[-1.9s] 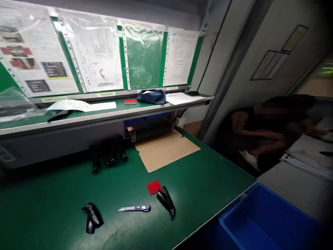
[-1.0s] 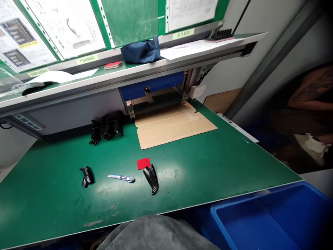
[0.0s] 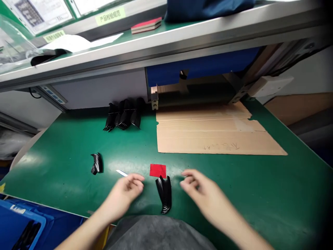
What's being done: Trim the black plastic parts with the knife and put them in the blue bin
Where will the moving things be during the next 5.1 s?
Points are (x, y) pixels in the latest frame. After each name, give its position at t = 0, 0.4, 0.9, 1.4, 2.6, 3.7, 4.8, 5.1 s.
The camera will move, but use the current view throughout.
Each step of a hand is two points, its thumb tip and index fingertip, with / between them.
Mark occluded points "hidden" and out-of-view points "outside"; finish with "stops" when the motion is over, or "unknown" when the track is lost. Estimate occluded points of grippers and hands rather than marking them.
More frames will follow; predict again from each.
blue utility knife: (124, 174) (124, 174) (124, 174) (124, 174) (167, 208) (191, 200) (176, 190) (184, 209)
curved black plastic part: (161, 194) (159, 191) (155, 198) (120, 213) (138, 220) (137, 230) (138, 228) (137, 213)
curved black plastic part: (167, 194) (165, 194) (176, 201) (161, 197) (161, 197) (161, 197) (168, 192) (152, 233)
left hand: (140, 184)/(139, 178) (158, 204)/(153, 182) (148, 191)/(151, 186) (105, 198)/(121, 190) (123, 201)/(147, 223) (125, 213)/(142, 235) (124, 209)/(147, 223) (134, 214)/(144, 213)

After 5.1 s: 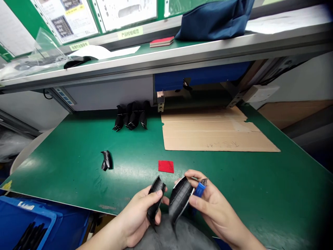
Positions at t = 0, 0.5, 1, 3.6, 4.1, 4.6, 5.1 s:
blue utility knife: (199, 190) (196, 198) (224, 197) hidden outside outside (220, 207)
curved black plastic part: (155, 198) (172, 194) (165, 206) outside outside hidden hidden
curved black plastic part: (180, 200) (171, 210) (174, 217) outside outside hidden hidden
pair of curved black plastic parts: (106, 160) (106, 160) (106, 160) hidden hidden (142, 173) (171, 184)
left hand: (160, 190)/(167, 191) (168, 192)/(179, 205) (178, 217)/(180, 215) unknown
right hand: (190, 192)/(186, 176) (192, 214)/(185, 192) (190, 208)/(194, 207) outside outside unknown

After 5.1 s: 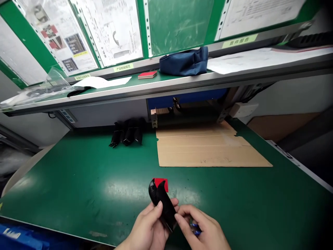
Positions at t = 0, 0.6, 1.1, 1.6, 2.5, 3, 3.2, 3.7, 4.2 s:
blue utility knife: (195, 227) (185, 205) (203, 212) (188, 217) (201, 212) (197, 211) (194, 212) (196, 221) (202, 226)
pair of curved black plastic parts: (162, 203) (156, 195) (156, 207) (162, 208) (164, 196) (164, 207) (165, 210) (164, 207) (159, 203)
left hand: (161, 201)/(169, 198) (163, 207)/(159, 190) (163, 222)/(156, 198) (166, 220)/(159, 200) (163, 206)/(162, 193) (152, 214)/(160, 195) (151, 218)/(160, 197) (158, 221)/(161, 194) (164, 223)/(159, 192)
right hand: (176, 211)/(177, 221) (176, 214)/(177, 199) (177, 222)/(181, 220) (186, 224)/(184, 225) (186, 202)/(184, 204) (188, 216)/(184, 203) (192, 222)/(182, 207) (197, 224)/(197, 236) (182, 220)/(179, 225)

